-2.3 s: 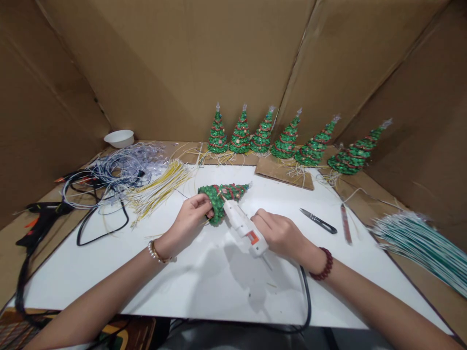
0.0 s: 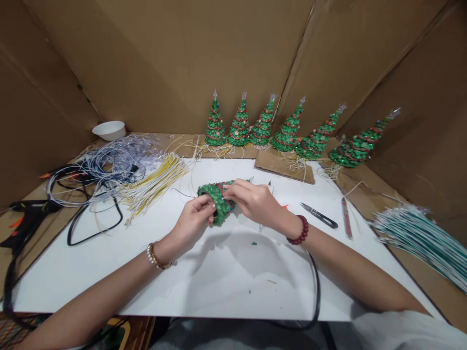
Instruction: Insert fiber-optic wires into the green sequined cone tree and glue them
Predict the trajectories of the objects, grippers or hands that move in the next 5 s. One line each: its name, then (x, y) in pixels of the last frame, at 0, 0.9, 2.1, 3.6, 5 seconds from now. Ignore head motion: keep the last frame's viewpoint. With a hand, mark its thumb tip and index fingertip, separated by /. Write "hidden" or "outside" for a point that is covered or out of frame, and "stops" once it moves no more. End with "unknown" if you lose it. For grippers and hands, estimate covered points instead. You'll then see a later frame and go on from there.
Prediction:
green sequined cone tree: (220, 198) (216, 192) (214, 189) (212, 186) (225, 204)
left hand: (222, 205)/(219, 212) (216, 207)/(215, 206) (221, 200)/(217, 204) (215, 201)/(206, 205) (220, 205)/(219, 207)
right hand: (231, 195)/(226, 200) (230, 203)/(221, 201) (228, 203)/(220, 202) (223, 204)/(217, 203) (224, 219)/(224, 205)

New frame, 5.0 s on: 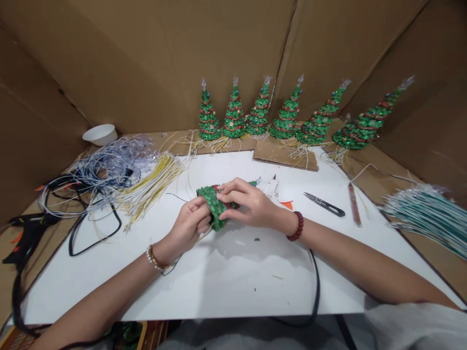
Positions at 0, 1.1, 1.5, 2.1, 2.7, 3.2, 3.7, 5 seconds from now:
green sequined cone tree: (221, 203) (220, 202) (218, 202) (219, 201) (221, 201) (222, 200) (217, 203) (231, 210)
yellow and white wire: hidden hidden hidden hidden hidden hidden (148, 184) (75, 49)
left hand: (217, 204)/(216, 206) (205, 206)/(209, 206) (211, 201)/(215, 204) (210, 198)/(215, 202) (211, 200)/(212, 207) (176, 177)/(185, 191) (149, 183)/(151, 187) outside
right hand: (221, 220)/(220, 205) (218, 216)/(217, 198) (218, 215)/(216, 206) (215, 216)/(219, 195) (215, 215)/(219, 194) (219, 213)/(214, 185) (220, 216)/(219, 195) (259, 180)/(255, 168)

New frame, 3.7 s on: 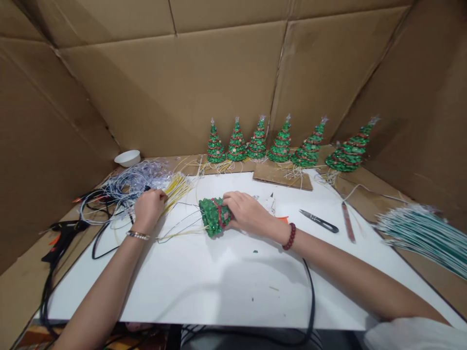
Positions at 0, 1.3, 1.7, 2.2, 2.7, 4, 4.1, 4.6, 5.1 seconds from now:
green sequined cone tree: (221, 214) (229, 212) (229, 212) (229, 212) (229, 212) (223, 201) stops
yellow and white wire: (165, 197) (147, 116) (211, 170) (223, 188) (226, 184) (226, 196) (227, 196) (225, 200) (221, 201)
left hand: (166, 197)/(166, 200) (76, 134)/(68, 133) (205, 171)/(207, 174) (240, 198)/(240, 180) (213, 197)/(203, 210) (222, 206)/(217, 214) (221, 207)/(216, 215) (218, 206)/(216, 212) (209, 205)/(213, 206)
right hand: (223, 227)/(223, 207) (247, 189)/(245, 181) (244, 181)/(223, 166) (246, 201)/(227, 197) (249, 187)/(244, 180) (233, 192)/(232, 196) (235, 193)/(234, 197) (233, 198)/(233, 201) (226, 199)/(229, 203)

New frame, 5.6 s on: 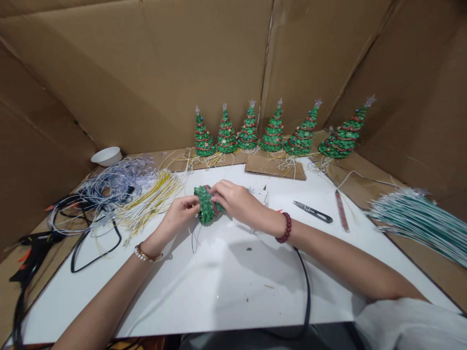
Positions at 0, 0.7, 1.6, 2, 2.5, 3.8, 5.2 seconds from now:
green sequined cone tree: (212, 203) (215, 205) stops
yellow and white wire: (208, 200) (217, 201) (219, 202) (223, 200) (221, 203) (200, 232) (204, 247)
left hand: (209, 204)/(208, 209) (203, 209)/(202, 217) (211, 211)/(208, 217) (211, 212)/(208, 221) (208, 212)/(207, 220) (214, 213)/(210, 221) (220, 213)/(210, 225)
right hand: (214, 198)/(212, 196) (226, 196)/(230, 200) (227, 197)/(232, 203) (235, 192)/(237, 198) (229, 201)/(230, 205) (227, 204)/(229, 208) (220, 198)/(225, 203)

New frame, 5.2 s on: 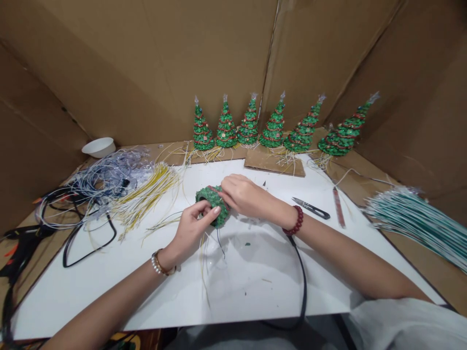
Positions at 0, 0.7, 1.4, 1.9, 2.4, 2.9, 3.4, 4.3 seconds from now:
white hot glue gun: (256, 219) (259, 209) (255, 231) (255, 230) (255, 230) (264, 209) (263, 193) (263, 193)
yellow and white wire: (203, 243) (204, 245) (193, 250) (193, 250) (193, 251) (192, 251) (192, 248) (197, 243)
left hand: (219, 208)/(209, 221) (220, 207)/(214, 217) (220, 207)/(212, 221) (221, 208)/(215, 222) (220, 208)/(211, 222) (218, 208)/(211, 222) (217, 208)/(219, 217) (219, 206)/(216, 216)
right hand: (219, 193)/(225, 198) (266, 224)/(275, 212) (266, 232)/(257, 230) (263, 230)/(260, 233) (265, 228)/(261, 233) (279, 216)/(271, 209) (237, 202)/(239, 200) (225, 198)/(223, 201)

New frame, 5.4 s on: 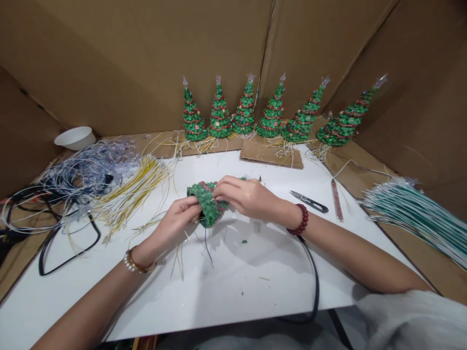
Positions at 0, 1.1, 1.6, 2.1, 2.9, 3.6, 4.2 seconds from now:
yellow and white wire: (182, 247) (185, 251) (180, 248) (188, 248) (190, 252) (192, 252) (196, 251)
left hand: (208, 206)/(203, 217) (213, 211)/(206, 216) (209, 207)/(212, 211) (210, 207)/(214, 209) (210, 207)/(215, 210) (214, 209)/(212, 214) (209, 209)/(208, 217)
right hand: (220, 197)/(216, 200) (221, 203)/(216, 204) (222, 206)/(217, 206) (220, 206)/(219, 209) (220, 206)/(217, 210) (218, 210)/(214, 211) (221, 207)/(214, 206)

